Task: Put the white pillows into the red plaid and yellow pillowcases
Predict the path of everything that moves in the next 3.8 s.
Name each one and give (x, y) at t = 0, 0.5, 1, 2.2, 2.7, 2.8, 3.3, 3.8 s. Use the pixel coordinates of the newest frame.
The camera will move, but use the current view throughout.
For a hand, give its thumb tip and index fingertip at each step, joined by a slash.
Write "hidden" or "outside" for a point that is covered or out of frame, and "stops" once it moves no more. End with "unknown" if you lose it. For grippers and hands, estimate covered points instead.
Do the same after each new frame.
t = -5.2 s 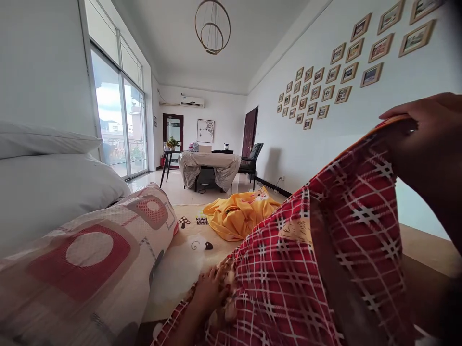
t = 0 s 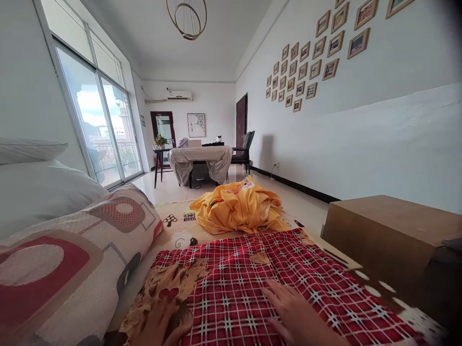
red plaid pillowcase: (253, 293) (252, 291) (251, 319) (253, 296) (248, 291) (247, 297) (251, 296) (248, 323)
right hand: (268, 319)/(258, 290) (225, 268)/(227, 254) (273, 288)/(271, 270) (197, 238)/(197, 231) (218, 252)/(219, 244) (237, 251)/(237, 243) (189, 266)/(192, 254) (241, 269)/(241, 255)

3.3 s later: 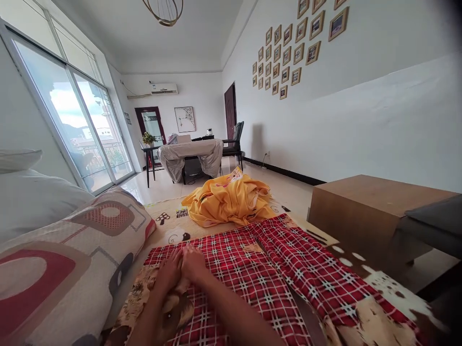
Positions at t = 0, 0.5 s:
red plaid pillowcase: (242, 281) (239, 304)
left hand: (179, 262)/(182, 254) (157, 293)/(163, 282)
right hand: (182, 261)/(184, 249) (231, 257)/(231, 245)

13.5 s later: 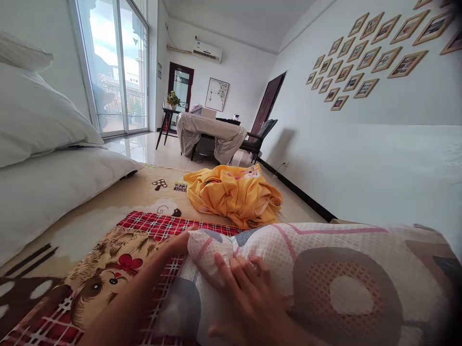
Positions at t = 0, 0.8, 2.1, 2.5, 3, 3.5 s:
white pillow with red and grey pattern: (318, 286) (311, 279) (310, 276) (310, 274) (307, 274) (309, 286)
left hand: (212, 246)/(208, 244) (202, 246)/(215, 227) (220, 251)/(229, 235) (220, 251)/(236, 234) (218, 262)/(223, 262) (227, 271)/(228, 266)
right hand: (205, 337)/(217, 258) (234, 281)/(219, 241) (252, 266)/(238, 231) (240, 304)/(234, 251) (250, 272)/(235, 232) (236, 273)/(225, 245)

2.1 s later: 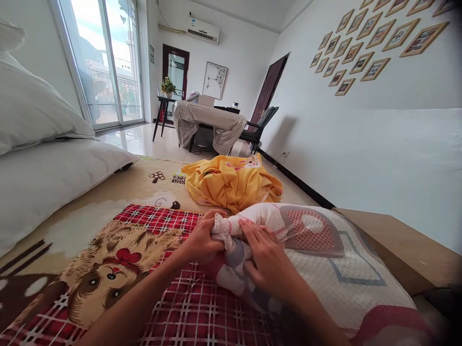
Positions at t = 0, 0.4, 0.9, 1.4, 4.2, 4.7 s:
red plaid pillowcase: (170, 284) (170, 284) (170, 284) (170, 284) (182, 280) (184, 277)
white pillow with red and grey pattern: (314, 267) (314, 265) (310, 265) (313, 277) (345, 303) (349, 298)
left hand: (220, 243)/(228, 228) (220, 243)/(236, 226) (217, 255)/(223, 255) (227, 264)/(228, 259) (229, 275)/(234, 257) (223, 268)/(225, 265)
right hand: (253, 258)/(238, 223) (240, 295)/(234, 244) (251, 263)/(234, 224) (236, 265)/(224, 237) (305, 261)/(307, 267) (279, 252)/(281, 258)

